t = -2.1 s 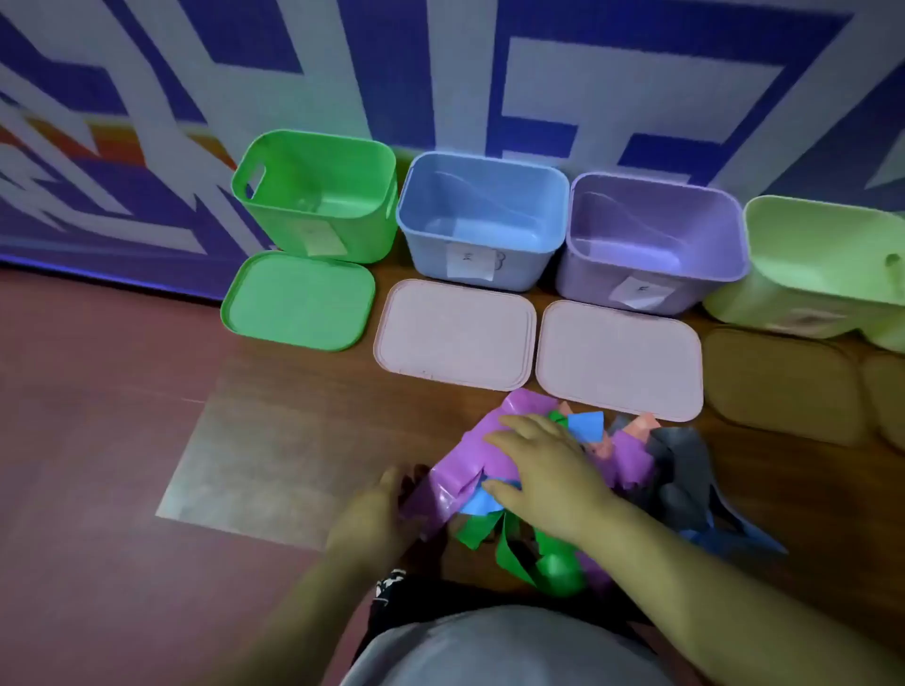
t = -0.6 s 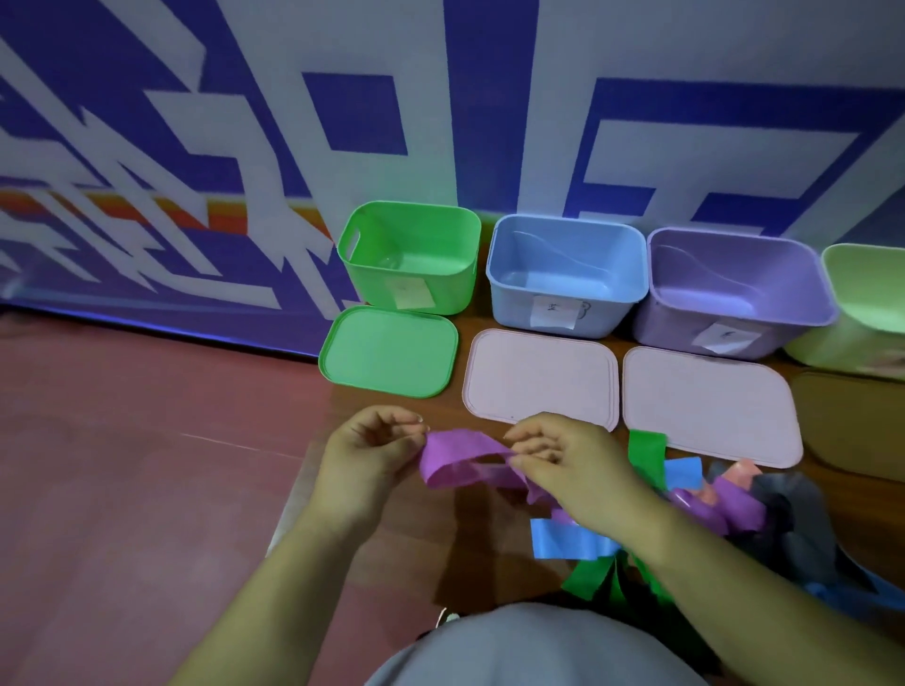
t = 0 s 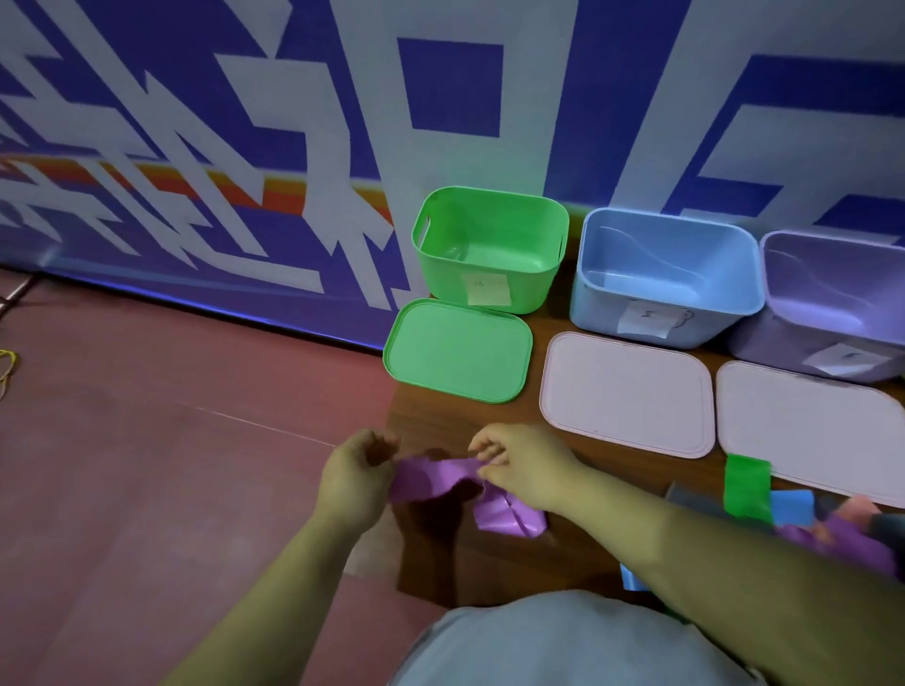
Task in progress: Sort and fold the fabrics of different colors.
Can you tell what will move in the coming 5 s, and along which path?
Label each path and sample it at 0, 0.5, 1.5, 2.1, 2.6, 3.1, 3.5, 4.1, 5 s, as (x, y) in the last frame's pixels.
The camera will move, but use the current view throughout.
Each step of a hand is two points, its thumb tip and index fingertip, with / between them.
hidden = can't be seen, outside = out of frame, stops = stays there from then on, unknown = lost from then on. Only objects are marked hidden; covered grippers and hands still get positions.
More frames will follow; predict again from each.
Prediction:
bunch of multicolored fabric bands: (813, 537) (813, 537) (843, 606) (843, 604) (861, 603) stops
left hand: (390, 464)/(397, 450) (499, 500)/(500, 467) outside outside outside outside outside outside outside
right hand: (483, 471)/(471, 453) (610, 504)/(605, 461) outside outside outside outside outside outside outside

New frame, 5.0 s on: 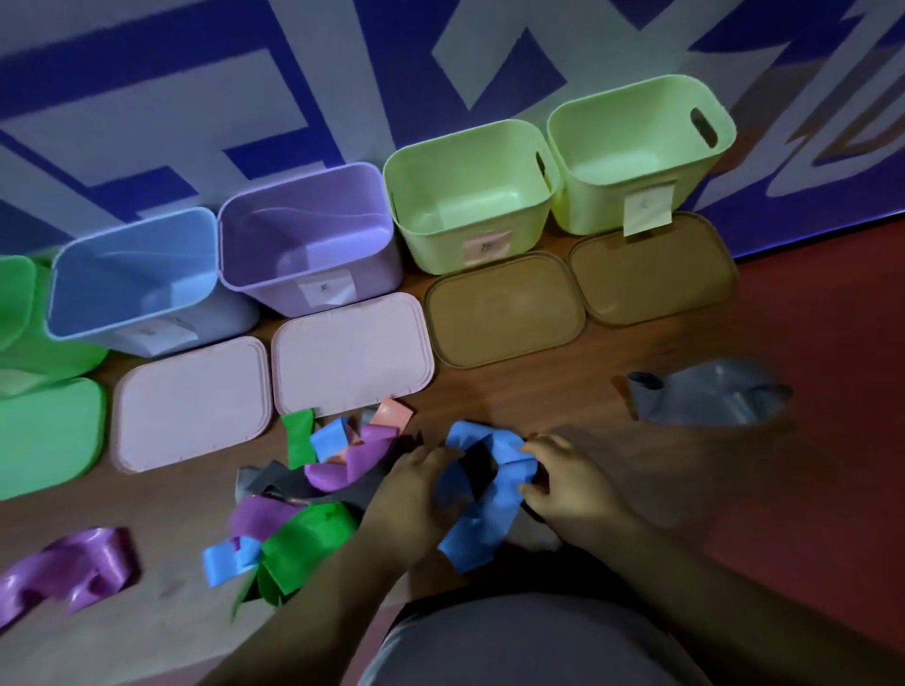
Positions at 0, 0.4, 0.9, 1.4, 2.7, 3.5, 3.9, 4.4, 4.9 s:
blue fabric band: (491, 492) (489, 487) (547, 457) (617, 435) (527, 447) stops
blue fabric band: (331, 440) (331, 440) (331, 440) (331, 440) (331, 440) (322, 440) (314, 448) (305, 455) (295, 427)
gray fabric band: (346, 485) (346, 485) (346, 485) hidden (306, 489) (324, 486) hidden hidden hidden
bunch of multicolored fabric bands: (311, 509) (311, 509) (311, 509) (311, 509) (347, 527) (349, 517) (348, 522) (353, 511) (353, 511)
left hand: (464, 498)/(459, 453) (470, 538)/(477, 499) (516, 442)/(527, 432) (567, 411)/(603, 394) (269, 513)/(265, 474) (260, 455)/(266, 423) (277, 460)/(272, 455) (256, 470)/(243, 474) (256, 453)/(248, 447)
right hand: (526, 486)/(521, 452) (516, 478)/(517, 453) (630, 444)/(626, 435) (669, 452)/(671, 444) (352, 472)/(350, 443) (311, 433)/(298, 428) (279, 443)/(259, 434) (260, 445)/(223, 432) (212, 422)/(167, 414)

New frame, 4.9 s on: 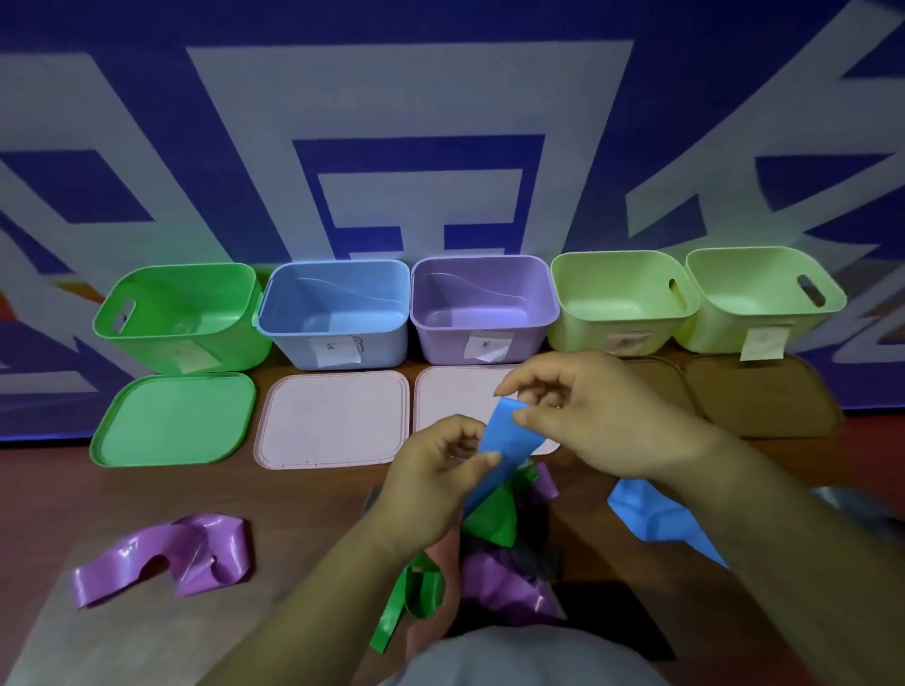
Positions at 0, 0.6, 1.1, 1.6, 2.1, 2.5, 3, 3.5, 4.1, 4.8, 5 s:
blue fabric band: (502, 447) (538, 459) (644, 510) (642, 520) (662, 529) stops
gray fabric band: hidden hidden hidden hidden (541, 548) (516, 552) (521, 482) (523, 449) (739, 473) (862, 522) (848, 506)
left hand: (496, 455)/(496, 447) (482, 477)/(490, 450) (604, 462)/(616, 465) (607, 494)/(618, 466) (514, 552)/(518, 522) (490, 572)/(495, 534) (466, 481)/(469, 476) (457, 476)/(470, 452) (671, 437)/(692, 440) (835, 484)/(840, 465) (787, 480)/(786, 466)
right hand: (515, 412)/(497, 395) (627, 401)/(618, 385) (753, 536)/(760, 526) (736, 549)/(733, 526) (566, 565)/(559, 532) (549, 557)/(533, 534) (558, 459)/(548, 445) (587, 388)/(582, 377) (853, 486)/(852, 475) outside outside

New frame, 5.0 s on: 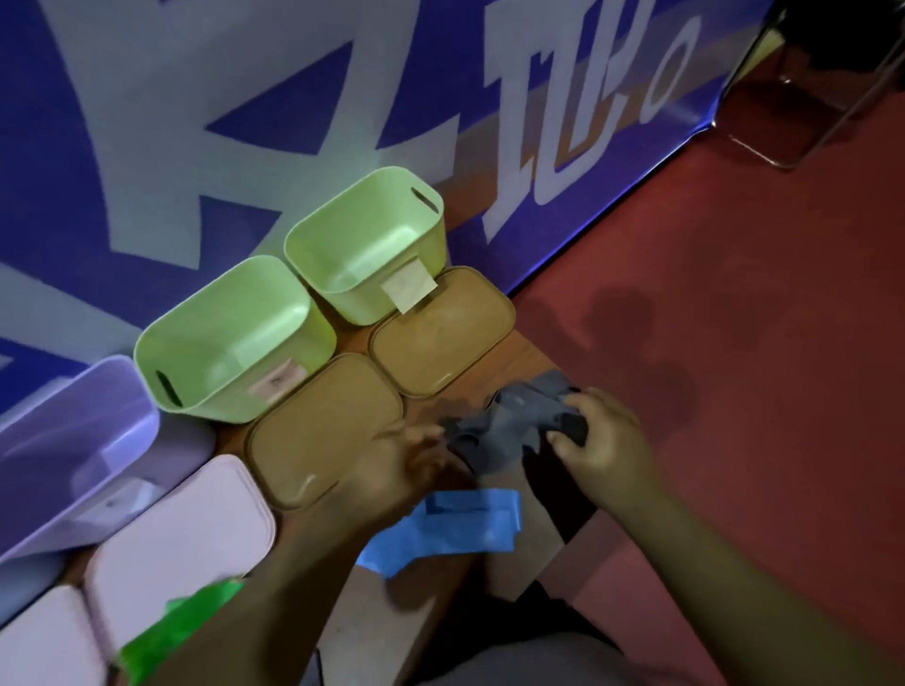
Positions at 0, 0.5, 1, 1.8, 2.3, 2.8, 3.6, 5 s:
gray fabric band: (299, 680) (299, 680) (306, 673) (305, 669) outside outside (301, 572) (504, 426)
bunch of multicolored fabric bands: (184, 629) (184, 629) outside outside outside outside (218, 675) (218, 675)
left hand: (439, 458)/(442, 434) (258, 651)/(256, 612) outside outside outside outside outside/(158, 685) (412, 497)/(424, 470)
right hand: (558, 439)/(562, 411) (345, 573)/(340, 538) outside/(282, 666) outside/(265, 678) outside outside (234, 560)/(207, 570) (493, 478)/(492, 459)

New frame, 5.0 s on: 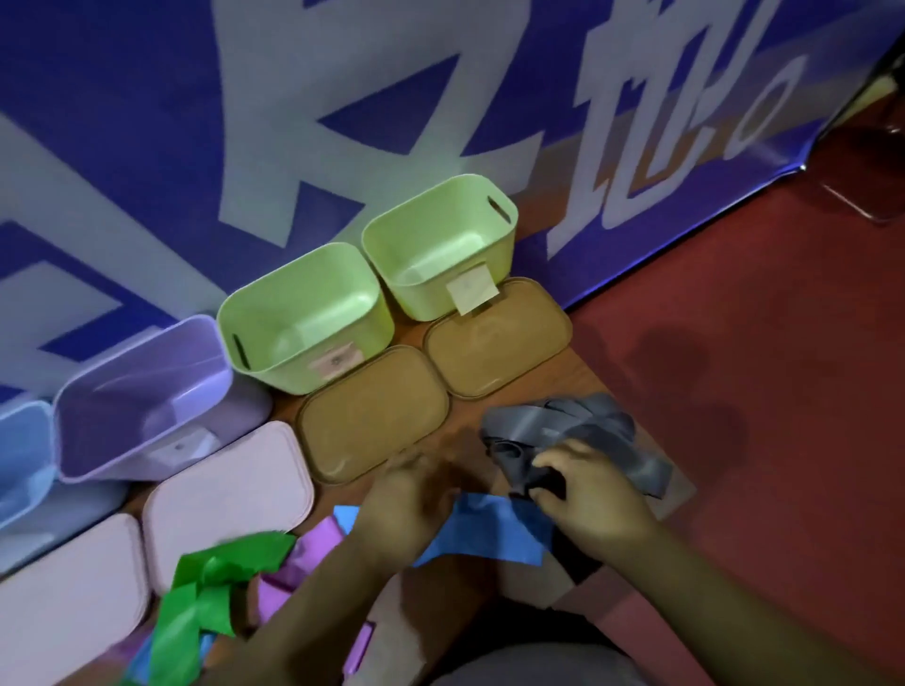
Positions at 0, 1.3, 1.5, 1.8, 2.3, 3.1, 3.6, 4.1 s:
gray fabric band: (544, 441) (566, 427) stops
blue fabric band: outside outside outside (180, 652) (117, 626) (328, 534) (468, 516) (443, 494)
bunch of multicolored fabric bands: (240, 601) (246, 647) (248, 654) (243, 654) (203, 683) (219, 653) stops
left hand: (452, 490)/(467, 467) outside outside outside outside/(32, 680) (203, 641)/(195, 619) (387, 500)/(394, 469) (271, 601)/(275, 564)
right hand: (533, 487)/(534, 469) (168, 670)/(170, 634) (128, 675)/(118, 647) (107, 672)/(118, 669) outside (344, 483)/(314, 489) (531, 533)/(525, 517) (392, 581)/(389, 542)

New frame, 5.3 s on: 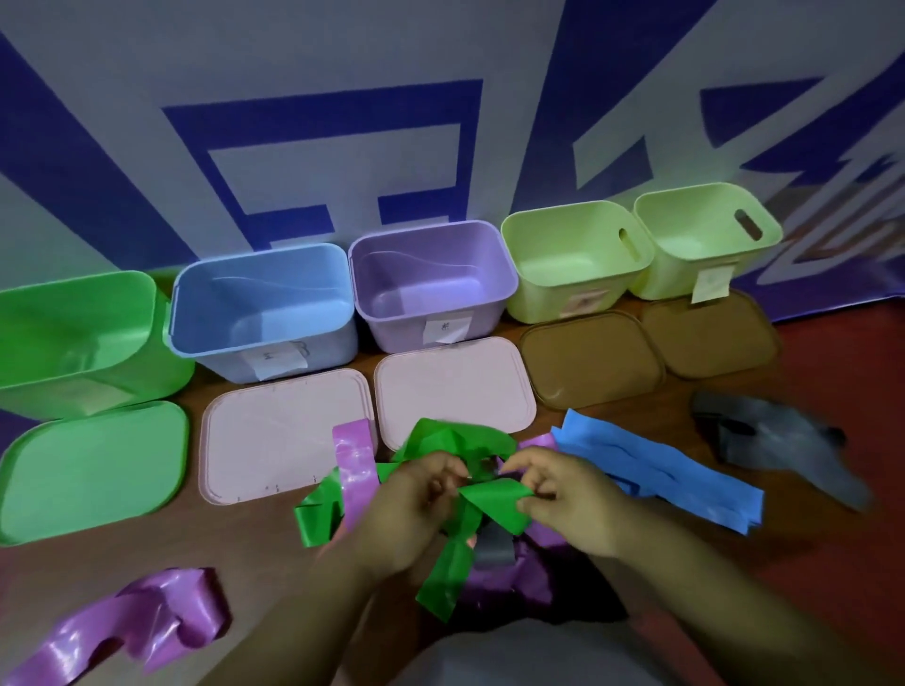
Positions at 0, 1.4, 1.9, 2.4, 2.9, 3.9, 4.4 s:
green fabric band: (478, 516) outside (243, 673) stops
purple fabric band: (355, 470) (355, 470) (355, 470) (355, 470) (354, 478) (197, 531) (118, 576)
left hand: (448, 492)/(468, 484) outside outside/(144, 664) (240, 555)/(247, 524) (349, 438)/(352, 405) (120, 534)/(107, 507) (50, 624)/(34, 580)
right hand: (517, 509)/(501, 475) (253, 675)/(237, 671) (242, 651)/(242, 627) (344, 542)/(345, 519) (355, 492)/(364, 471) (239, 530)/(220, 513) (156, 569)/(157, 533)

